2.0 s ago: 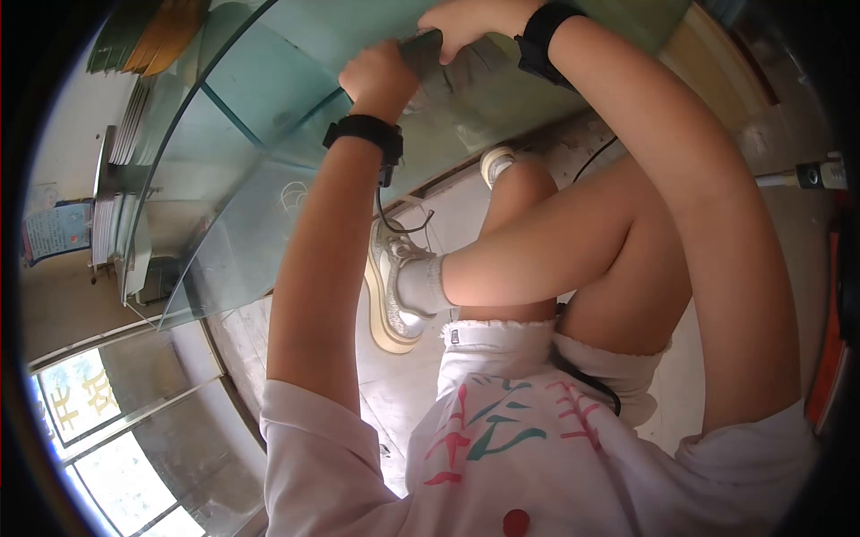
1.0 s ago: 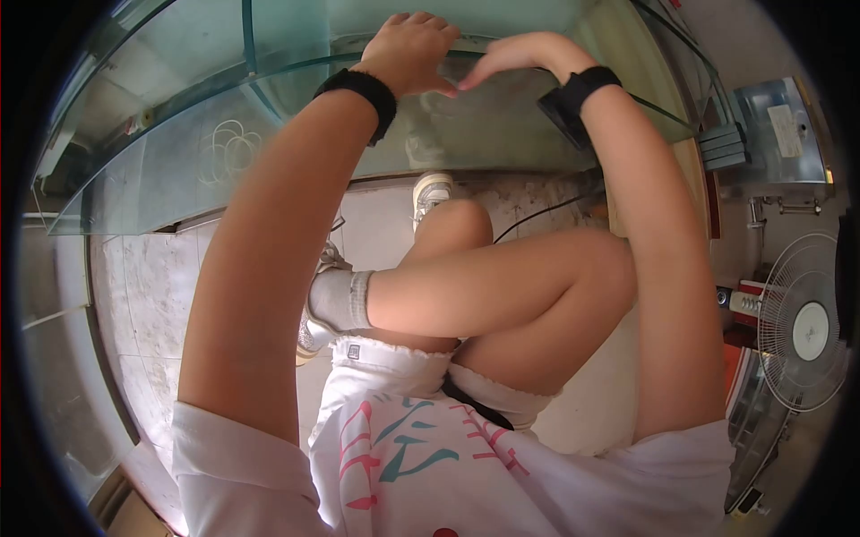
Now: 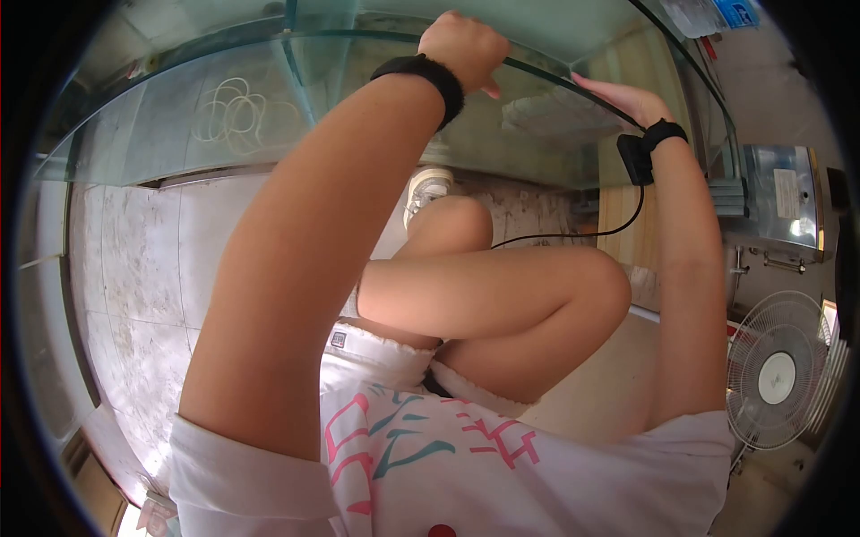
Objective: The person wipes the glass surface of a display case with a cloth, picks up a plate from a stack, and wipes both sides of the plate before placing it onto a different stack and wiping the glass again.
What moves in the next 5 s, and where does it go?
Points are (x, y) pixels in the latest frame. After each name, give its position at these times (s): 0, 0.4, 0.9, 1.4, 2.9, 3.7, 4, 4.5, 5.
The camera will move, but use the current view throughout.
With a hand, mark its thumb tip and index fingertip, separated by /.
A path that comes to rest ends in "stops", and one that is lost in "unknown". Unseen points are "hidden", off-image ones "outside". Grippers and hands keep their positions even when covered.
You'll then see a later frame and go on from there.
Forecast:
grey checked cloth: (554, 114) (571, 129) (562, 126) (524, 84) (600, 137) (576, 105) (582, 95) (574, 99) (639, 137)
right hand: (570, 79)/(577, 100) (568, 113)/(585, 117) (568, 111)/(578, 111) (527, 67)/(537, 88) (616, 119)/(622, 128) (621, 104)/(614, 109) (609, 113)/(611, 109) (592, 57)/(586, 63) (657, 122)/(650, 114)

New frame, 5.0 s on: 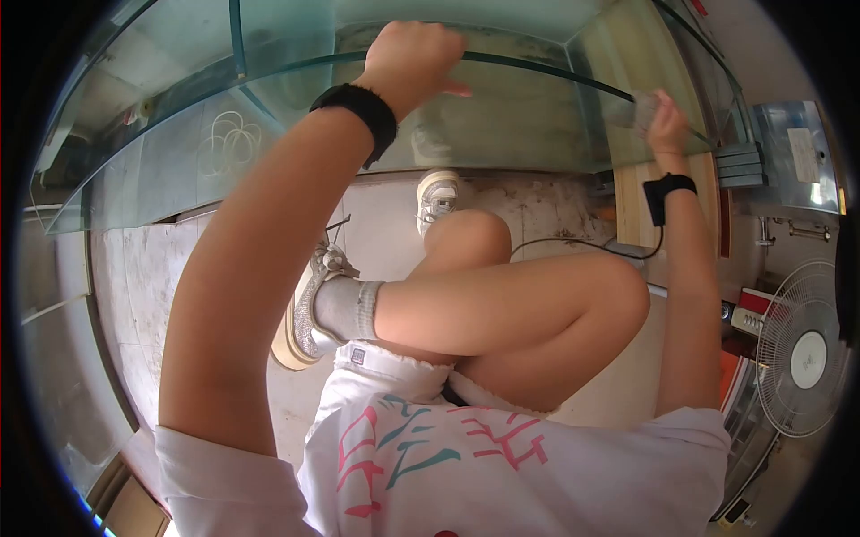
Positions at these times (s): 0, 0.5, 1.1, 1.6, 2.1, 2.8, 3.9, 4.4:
grey checked cloth: (642, 114) (653, 112) (557, 74) (652, 113) (679, 125) (546, 65) (473, 57) (444, 54)
left hand: (459, 94)/(443, 60) (471, 91)/(448, 59) (459, 87)/(440, 58) (464, 89)/(448, 53) (470, 90)/(457, 53) (465, 96)/(437, 67) (483, 91)/(459, 31) unknown
right hand: (659, 95)/(651, 87) (662, 93)/(660, 100) (568, 49)/(564, 57) (667, 97)/(655, 90) (695, 114)/(686, 102) (554, 56)/(562, 59) (670, 100)/(684, 107) unknown

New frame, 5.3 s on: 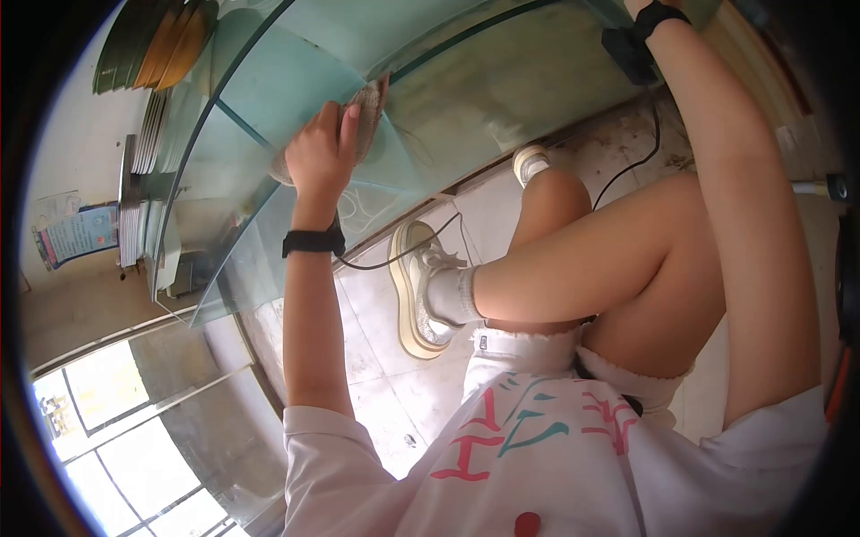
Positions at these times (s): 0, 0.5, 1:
grey checked cloth: (352, 124) (385, 90) (422, 58)

